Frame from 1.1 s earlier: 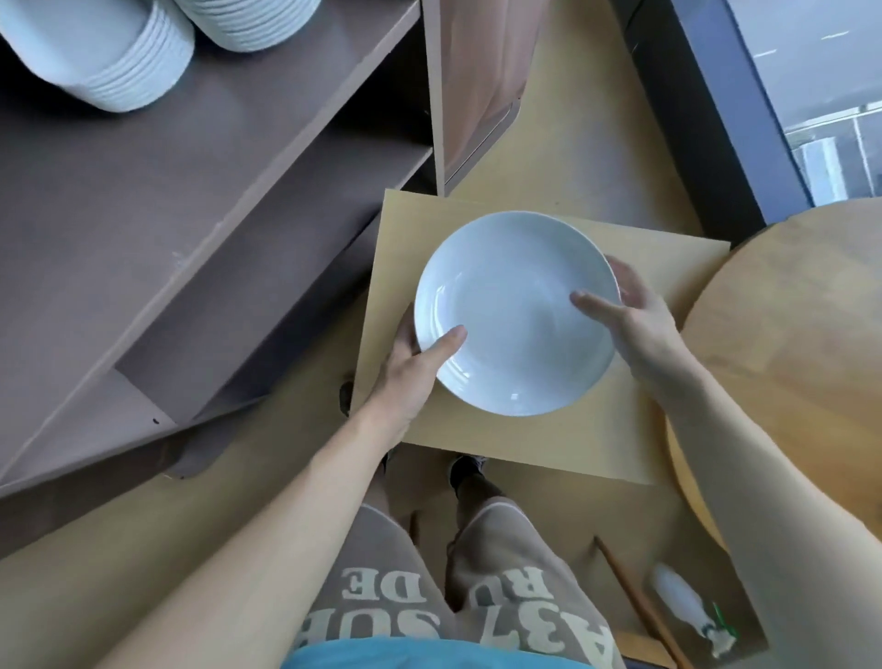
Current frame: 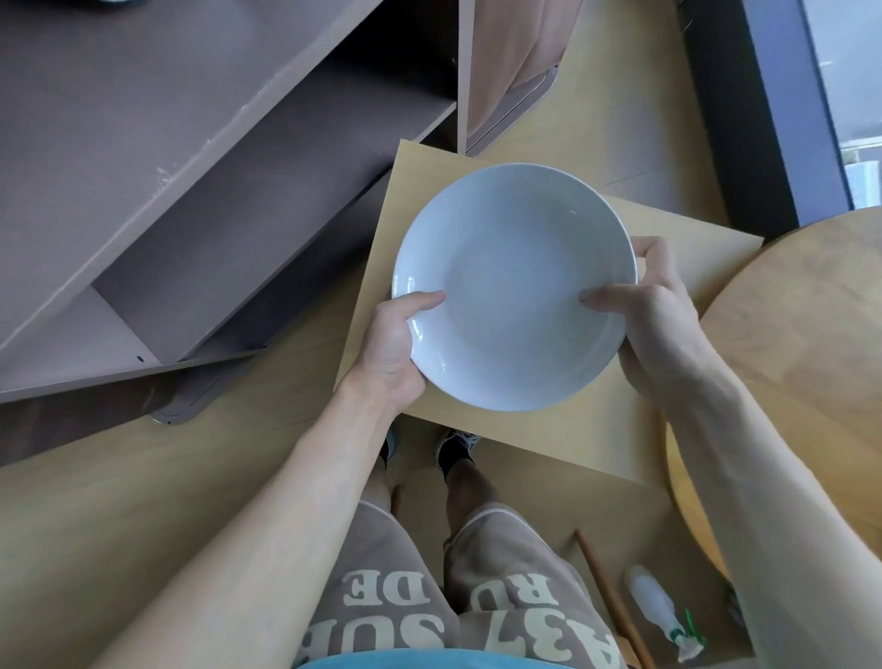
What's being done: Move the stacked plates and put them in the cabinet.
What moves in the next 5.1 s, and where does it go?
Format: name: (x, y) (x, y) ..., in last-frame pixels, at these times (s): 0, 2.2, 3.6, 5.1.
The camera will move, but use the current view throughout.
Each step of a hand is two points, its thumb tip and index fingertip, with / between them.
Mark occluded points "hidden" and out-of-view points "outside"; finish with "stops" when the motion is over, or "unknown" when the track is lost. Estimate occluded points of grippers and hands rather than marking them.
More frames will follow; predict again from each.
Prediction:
stack of white plates: (514, 287) outside stops
stack of white plates: hidden (365, 259) (499, 299) (203, 228)
left hand: (446, 302)/(461, 282) outside (439, 333)/(434, 281) (174, 258)/(161, 245)
right hand: (587, 301)/(603, 251) outside (545, 299)/(536, 290) (230, 192)/(241, 194)

